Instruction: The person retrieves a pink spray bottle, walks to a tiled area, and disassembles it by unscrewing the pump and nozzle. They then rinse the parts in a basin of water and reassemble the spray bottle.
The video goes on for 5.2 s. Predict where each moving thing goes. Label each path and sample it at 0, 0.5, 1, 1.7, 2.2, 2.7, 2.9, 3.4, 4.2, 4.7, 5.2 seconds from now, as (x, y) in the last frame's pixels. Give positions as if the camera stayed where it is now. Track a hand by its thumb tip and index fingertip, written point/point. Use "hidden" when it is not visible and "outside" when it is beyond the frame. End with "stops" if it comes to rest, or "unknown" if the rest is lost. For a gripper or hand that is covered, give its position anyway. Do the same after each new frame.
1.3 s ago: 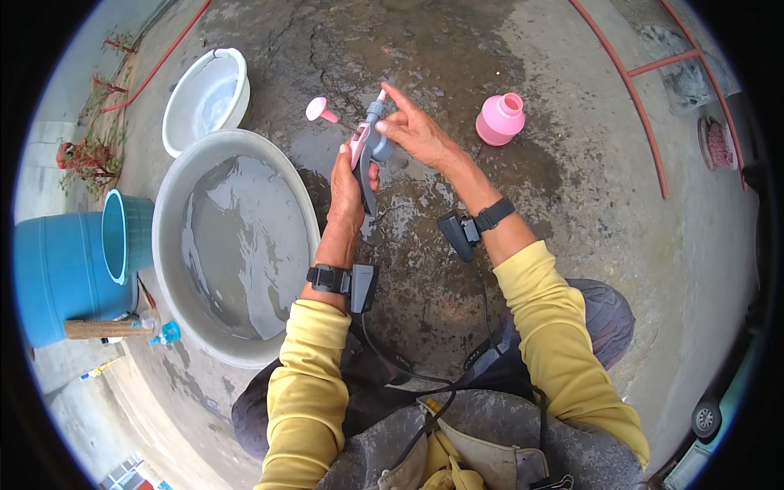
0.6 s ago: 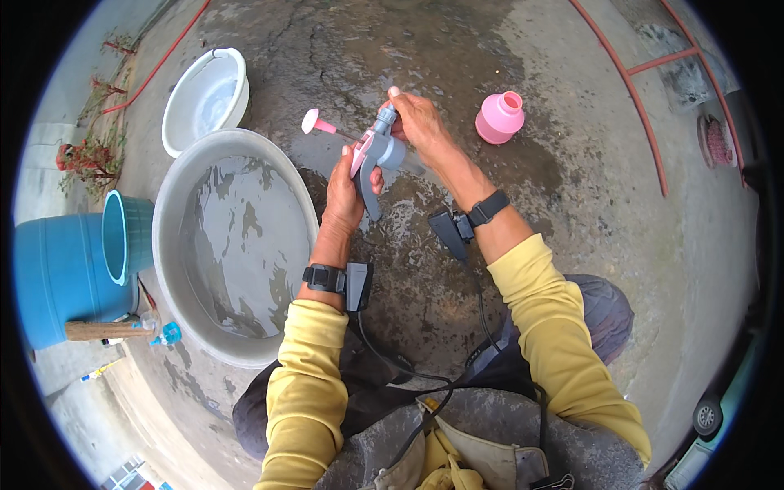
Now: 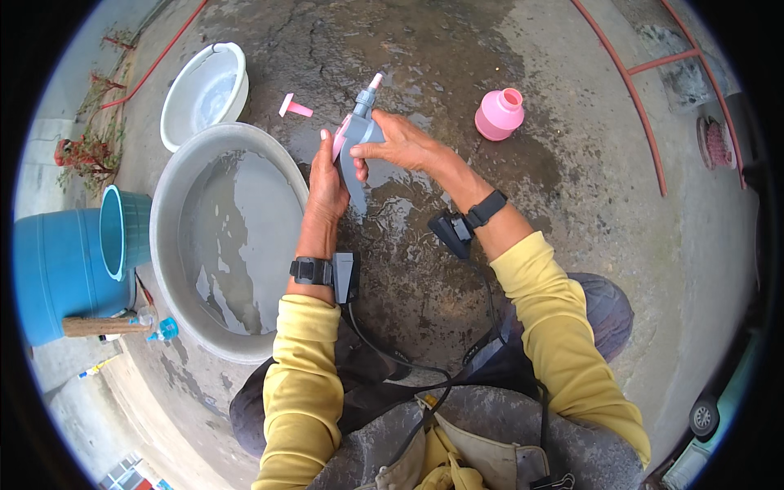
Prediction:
grey and pink sprayer pump head: (359, 130) (364, 132) (367, 120) (371, 103) (386, 111) (397, 114) (403, 128) (368, 113) (383, 116) (392, 108) (386, 125)
left hand: (320, 131)/(356, 140) (330, 130)/(360, 136) (334, 126)/(360, 116) (363, 131)/(358, 109) (246, 216)/(257, 212) (317, 128)/(318, 123) (359, 140)/(356, 115) (370, 133)/(351, 110) (379, 126)/(361, 125) (240, 161)/(251, 160) (290, 151)/(309, 149)
right hand: (354, 140)/(356, 137) (360, 122)/(368, 131) (371, 111)/(374, 96) (377, 100)/(371, 93) (394, 105)/(384, 106) (404, 107)/(401, 107) (412, 124)/(401, 110) (417, 91)/(411, 101) (390, 128)/(379, 117) (400, 113)/(386, 107) (391, 131)/(381, 127)

